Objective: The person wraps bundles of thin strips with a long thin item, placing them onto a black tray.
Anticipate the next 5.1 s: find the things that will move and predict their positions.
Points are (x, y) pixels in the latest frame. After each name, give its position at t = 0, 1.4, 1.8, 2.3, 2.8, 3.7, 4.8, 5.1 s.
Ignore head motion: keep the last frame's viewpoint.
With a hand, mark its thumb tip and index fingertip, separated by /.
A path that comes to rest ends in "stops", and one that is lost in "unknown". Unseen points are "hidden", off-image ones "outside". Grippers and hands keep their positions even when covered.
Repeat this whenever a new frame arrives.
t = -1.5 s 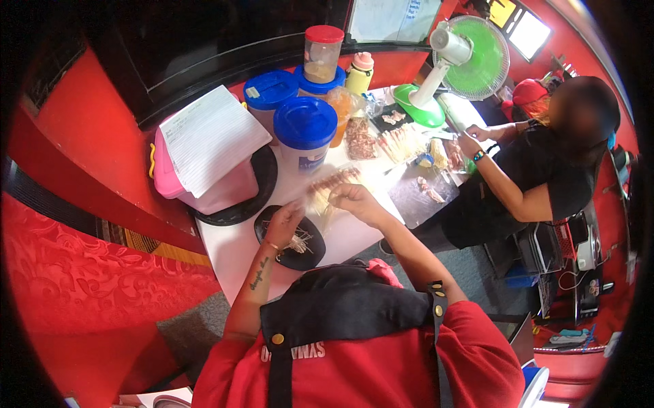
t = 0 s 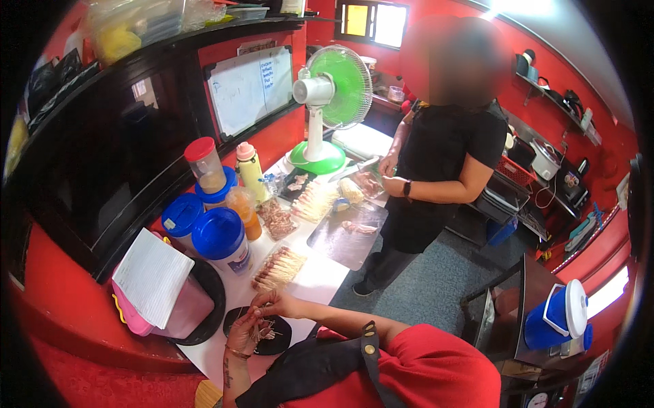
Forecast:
small enoki mushroom bundle: (256, 320) (242, 320) (240, 315) (251, 312) (313, 274) hidden (337, 248) (337, 248)
left hand: (253, 315)/(256, 309) (245, 321)/(248, 322) (244, 312)/(245, 315) (254, 311)/(254, 309) (312, 265)/(319, 265) (305, 275)/(303, 273) (295, 254)/(302, 254) (304, 255)/(308, 249)
right hand: (257, 315)/(252, 315) (328, 289)/(337, 281) (378, 338)/(397, 326) (365, 357)/(366, 343) (313, 261)/(309, 265) (333, 249)/(333, 250) (537, 292)/(548, 285) (556, 354)/(562, 357)

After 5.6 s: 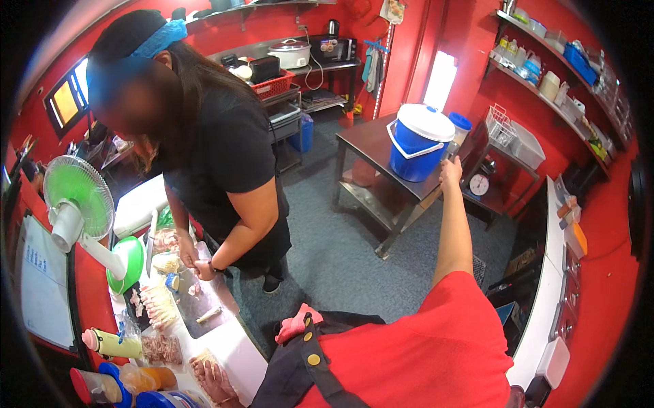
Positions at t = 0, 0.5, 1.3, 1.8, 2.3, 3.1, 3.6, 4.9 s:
left hand: (205, 372)/(198, 365) (220, 369)/(212, 362) outside outside outside outside outside outside
right hand: (443, 161)/(457, 154) (425, 188)/(422, 187) (199, 355)/(201, 357) (161, 336)/(163, 339) (162, 345)/(162, 341) (167, 343)/(164, 349) (159, 348)/(160, 348) (153, 348)/(155, 349)

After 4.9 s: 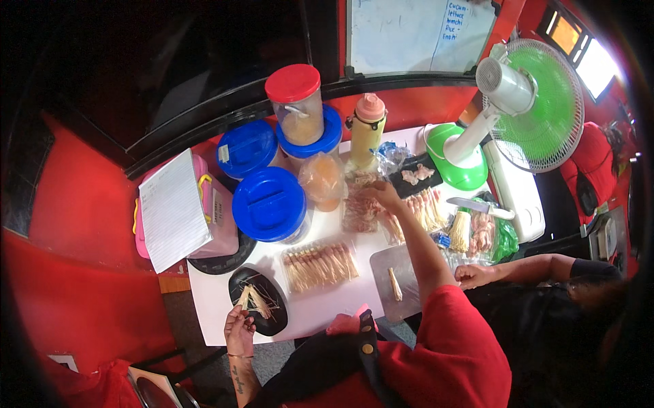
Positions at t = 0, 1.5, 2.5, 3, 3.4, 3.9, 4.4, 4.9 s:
thin strip of raw bacon: hidden hidden hidden (371, 191) (376, 196) (348, 219) (293, 279) (265, 293)
left hand: (240, 316)/(239, 308) (246, 320)/(244, 311) (244, 318)/(242, 310) (242, 320)/(240, 311) (242, 318)/(242, 309) (287, 282)/(289, 269) (280, 286)/(286, 279) (258, 301)/(261, 296)
right hand: (367, 192)/(365, 190) (364, 195)/(359, 188) (365, 196)/(368, 195) (372, 197)/(376, 194) (379, 194)/(382, 192) (354, 223)/(351, 216) (300, 285)/(297, 280) (263, 302)/(259, 284)

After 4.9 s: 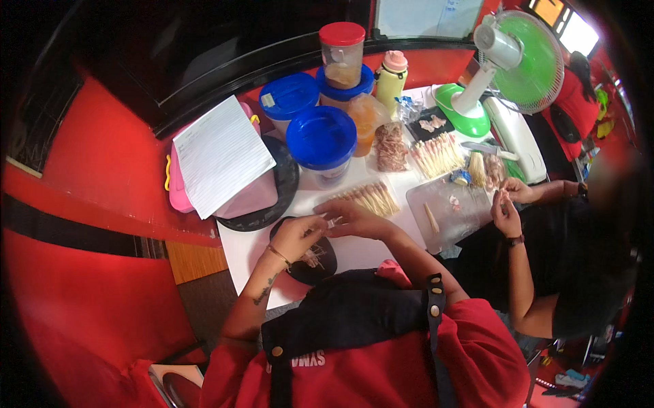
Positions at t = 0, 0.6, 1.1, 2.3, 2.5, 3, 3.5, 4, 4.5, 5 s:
small enoki mushroom bundle: (431, 217) (431, 217) (431, 217) (454, 204) (444, 210) (426, 219) (427, 220) (429, 217) (430, 215) (433, 213)
thin strip of raw bacon: (329, 221) (369, 229) (390, 224) (437, 206) (424, 217) (425, 215) stops
left hand: (323, 231)/(324, 226) (362, 232)/(362, 227) (389, 229)/(385, 223) (435, 210)/(433, 209) (427, 221)/(423, 220) (420, 228)/(416, 222) (421, 226)/(417, 225) (420, 222)/(417, 220) (419, 222)/(419, 216) (423, 219)/(422, 214)
right hand: (328, 230)/(321, 214) (378, 236)/(371, 232) (431, 217)/(435, 210) (449, 211)/(448, 215) (443, 215)/(444, 217) (429, 227)/(431, 225) (429, 227)/(429, 223) stops

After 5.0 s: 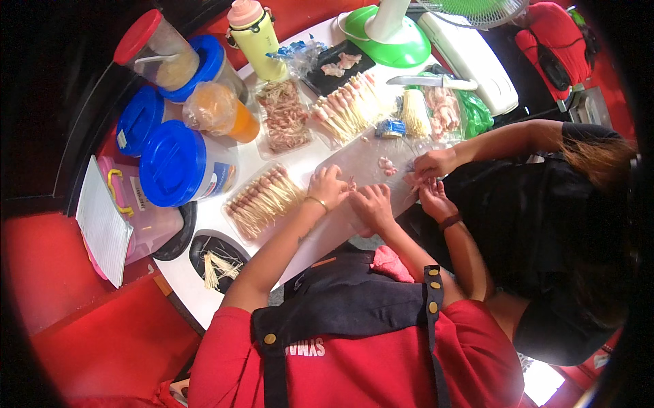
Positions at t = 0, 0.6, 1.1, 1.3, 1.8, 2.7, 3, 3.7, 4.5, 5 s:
small enoki mushroom bundle: (353, 191) (350, 190) (347, 189) (349, 187) (347, 189) (345, 188) (350, 185) (345, 188) (340, 196) (325, 194)
thin strip of raw bacon: (353, 186) (353, 184) (349, 184) (349, 183) (346, 186) (345, 184) (350, 182) (341, 185) (335, 187) (322, 189)
left hand: (347, 194)/(345, 189) (348, 194)/(348, 187) (340, 189)/(341, 188) (343, 187)/(346, 186) (340, 187)/(347, 185) (342, 183)/(342, 178) (349, 188)/(347, 179) (339, 192)/(342, 185) (330, 186)/(335, 185) (313, 188)/(319, 185)
right hand: (356, 201)/(354, 193) (356, 198)/(357, 190) (358, 197)/(356, 189) (357, 193)/(356, 187) (354, 192)/(354, 187) (352, 194)/(351, 187) (354, 186)/(352, 184) (348, 189)/(349, 190) (339, 190)/(337, 201) (331, 199)/(331, 193)

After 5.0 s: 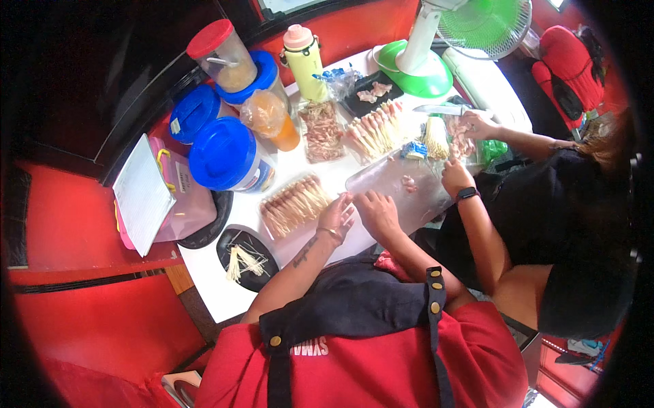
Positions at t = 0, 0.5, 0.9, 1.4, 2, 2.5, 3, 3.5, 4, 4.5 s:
small enoki mushroom bundle: (354, 201) (316, 227) (303, 238) (291, 247) (300, 246) (311, 235) (319, 226) (317, 232) (329, 223) (318, 190)
thin strip of raw bacon: (352, 197) (323, 213) (296, 228) (284, 233) (294, 232) (299, 221) (306, 212) (307, 218) (320, 210) (313, 180)
left hand: (343, 195)/(348, 195) (309, 215)/(319, 211) (287, 223)/(295, 219) (278, 234)/(285, 226) (290, 232)/(289, 224) (294, 223)/(297, 218) (302, 217)/(302, 209) (304, 222)/(305, 216) (315, 211)/(310, 207) (262, 247)/(260, 243)
right hand: (359, 205)/(359, 200) (320, 224)/(318, 232) (292, 244)/(298, 229) (284, 238)/(284, 234) (301, 231)/(295, 230) (306, 224)/(303, 223) (316, 214)/(310, 213) (311, 221)/(310, 219) (322, 211)/(319, 212) (315, 184)/(317, 180)

